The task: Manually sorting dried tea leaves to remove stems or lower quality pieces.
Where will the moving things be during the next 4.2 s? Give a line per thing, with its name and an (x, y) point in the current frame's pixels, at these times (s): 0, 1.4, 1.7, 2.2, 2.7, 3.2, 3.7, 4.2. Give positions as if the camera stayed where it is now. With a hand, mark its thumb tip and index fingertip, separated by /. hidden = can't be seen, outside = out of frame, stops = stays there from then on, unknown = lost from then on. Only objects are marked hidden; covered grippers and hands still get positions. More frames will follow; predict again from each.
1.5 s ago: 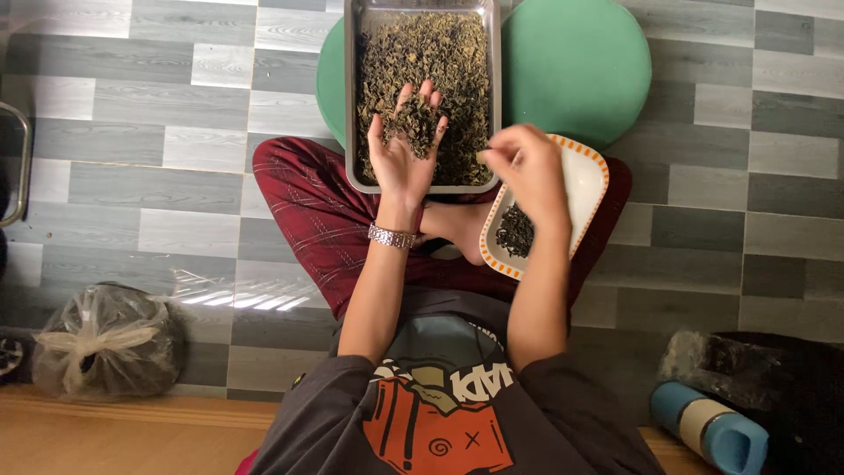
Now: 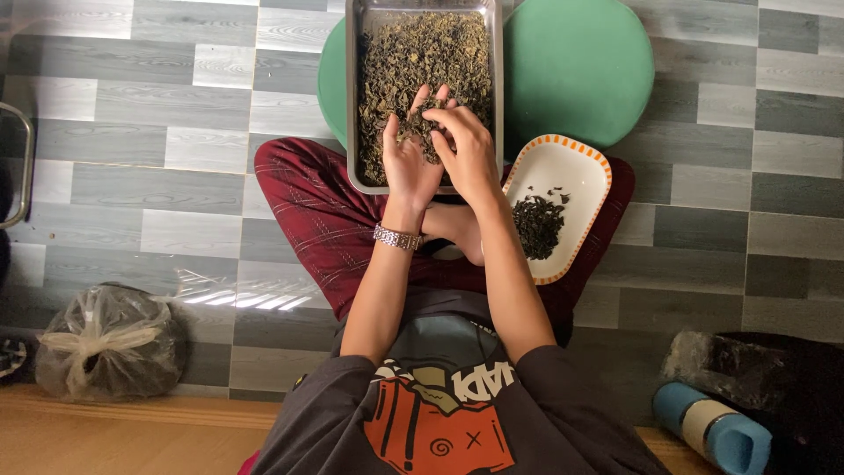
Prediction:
left hand: (391, 114)/(426, 85) (419, 108)/(424, 80) (430, 118)/(427, 98) (441, 122)/(431, 101) (428, 115)/(437, 107) (420, 128)/(405, 119) (425, 150)/(409, 122) (431, 134)/(424, 112)
right hand: (434, 133)/(428, 112) (458, 117)/(448, 110) (467, 112)/(449, 106) (483, 106)/(455, 108) (492, 106)/(470, 109) (601, 133)/(568, 147) (556, 139)/(547, 145) (463, 134)/(460, 119)

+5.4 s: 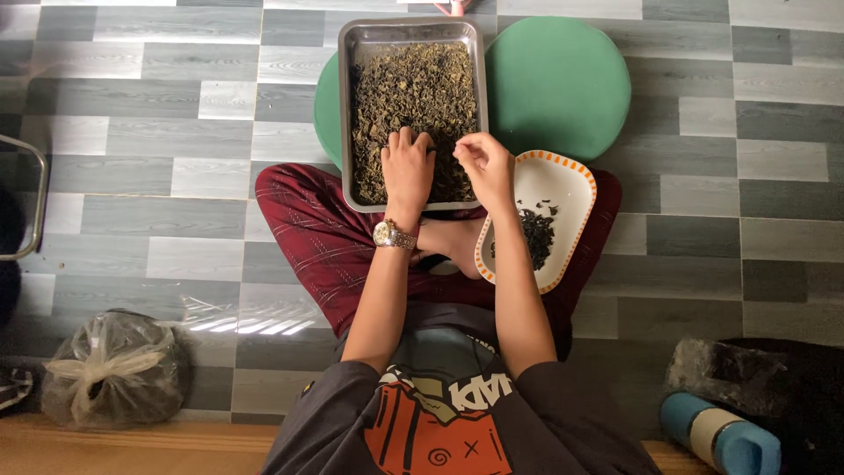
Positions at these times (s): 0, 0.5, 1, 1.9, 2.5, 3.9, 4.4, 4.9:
left hand: (432, 153)/(425, 144) (407, 129)/(414, 122) (400, 126)/(404, 122) (427, 139)/(422, 129) (425, 138)/(423, 127) (414, 96)/(417, 83) (427, 91)/(434, 79) (384, 171)/(387, 156)
right hand: (459, 146)/(459, 142) (474, 138)/(468, 136) (491, 128)/(481, 137) (572, 148)/(544, 156) (554, 138)/(530, 147) unknown

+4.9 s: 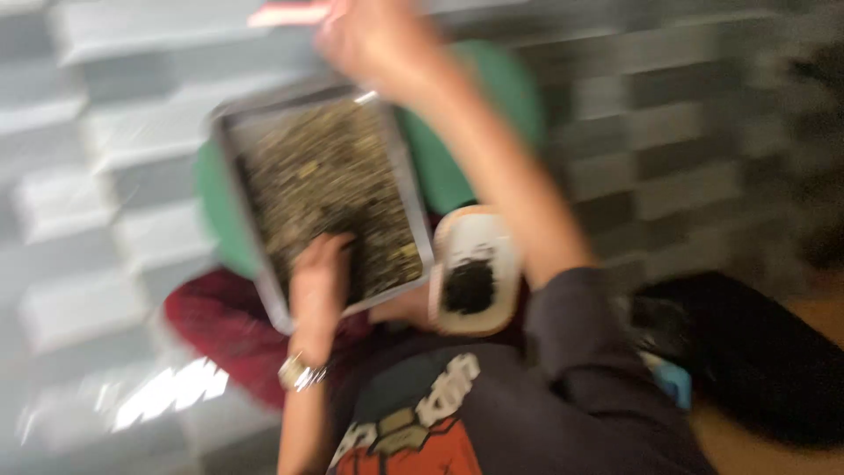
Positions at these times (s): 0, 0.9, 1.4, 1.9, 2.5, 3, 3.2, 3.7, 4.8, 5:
left hand: (345, 254)/(347, 238) (227, 328)/(209, 329) (407, 225)/(397, 215) (388, 218)/(381, 214) (408, 207)/(403, 204) (405, 207)/(403, 208) (408, 208)/(407, 204) (415, 211)/(419, 204) (436, 227)/(427, 222) (437, 227)/(431, 220)
right hand: (323, 25)/(341, 22) (236, 315)/(241, 310) (439, 223)/(430, 226) (439, 222)/(439, 214) (450, 217)/(453, 216) (454, 217)/(457, 215) (455, 216)/(457, 214) (430, 225)/(432, 212) (436, 220)/(435, 214) (445, 218)/(445, 212)

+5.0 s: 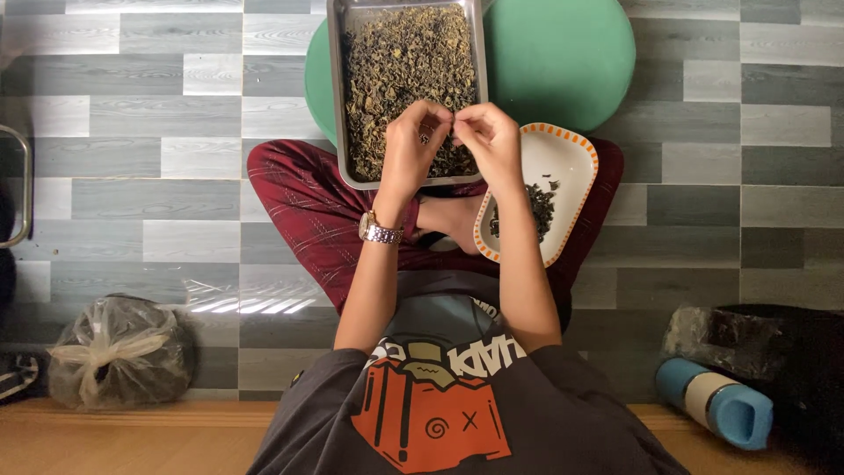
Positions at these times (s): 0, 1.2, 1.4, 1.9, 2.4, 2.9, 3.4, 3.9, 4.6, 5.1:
left hand: (449, 125)/(444, 116) (469, 164)/(467, 155) (464, 158)/(461, 149) (432, 121)/(436, 114) (426, 121)/(436, 111) (423, 122)/(430, 112) (415, 116)/(421, 109) (417, 118)/(427, 107) (430, 118)/(435, 111) (435, 128)/(444, 126)
right hand: (456, 122)/(457, 116) (527, 143)/(528, 147) (518, 144)/(520, 146) (456, 136)/(456, 118) (440, 130)/(445, 115) (445, 123)/(447, 112) (438, 122)/(446, 117) (429, 132)/(436, 119) (440, 127)/(446, 122) (443, 134)/(449, 130)

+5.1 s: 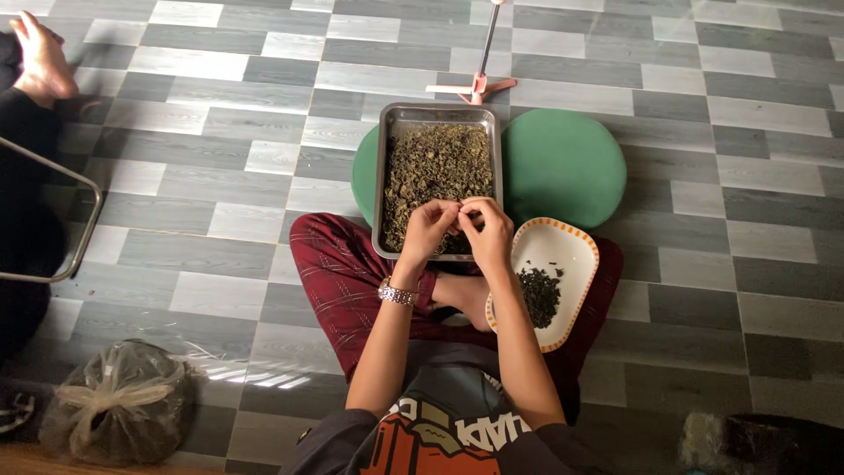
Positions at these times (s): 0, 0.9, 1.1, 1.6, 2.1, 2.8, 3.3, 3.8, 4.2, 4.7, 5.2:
left hand: (454, 208)/(461, 207) (474, 223)/(465, 200) (467, 230)/(457, 216) (446, 249)/(434, 218) (438, 242)/(430, 205) (447, 229)/(438, 197) (443, 223)/(435, 198) (438, 215)/(434, 198) (443, 211)/(443, 197) (445, 211)/(441, 200) (432, 206)/(431, 204)
right hand: (461, 213)/(466, 209) (474, 214)/(477, 208) (493, 210)/(498, 205) (547, 249)/(548, 246) (473, 240)/(476, 220) (453, 229)/(454, 198) (457, 226)/(459, 195) stops

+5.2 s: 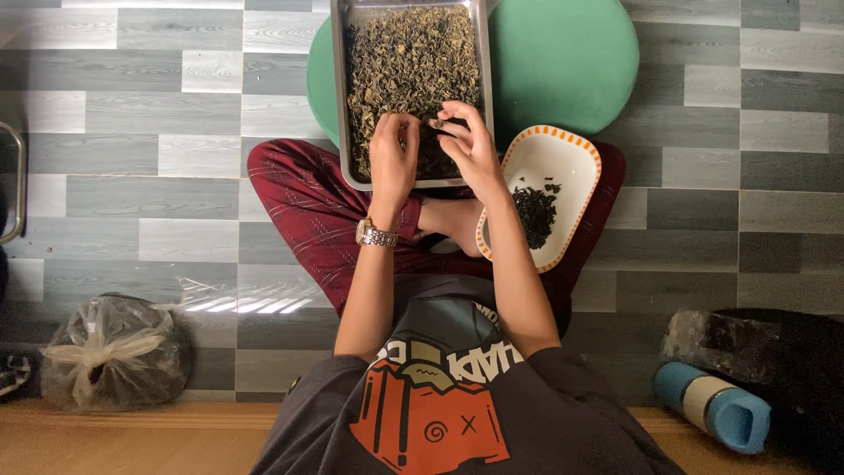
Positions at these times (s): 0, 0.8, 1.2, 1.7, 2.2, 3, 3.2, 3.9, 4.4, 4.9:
left hand: (414, 124)/(413, 121) (408, 129)/(404, 132) (412, 149)/(404, 139) (411, 146)/(404, 140) (409, 149)/(400, 144) (425, 164)/(422, 150) (428, 167)/(424, 151) (428, 155)/(421, 150) (439, 123)/(440, 90) (435, 154)/(437, 126)
right hand: (441, 142)/(446, 105) (455, 133)/(455, 119) (453, 133)/(455, 123) (453, 132)/(454, 124) (446, 162)/(452, 151) (446, 164)/(446, 152) (444, 163)/(443, 149) (444, 149)/(446, 145) (447, 148)/(449, 143) (458, 115)/(460, 101)

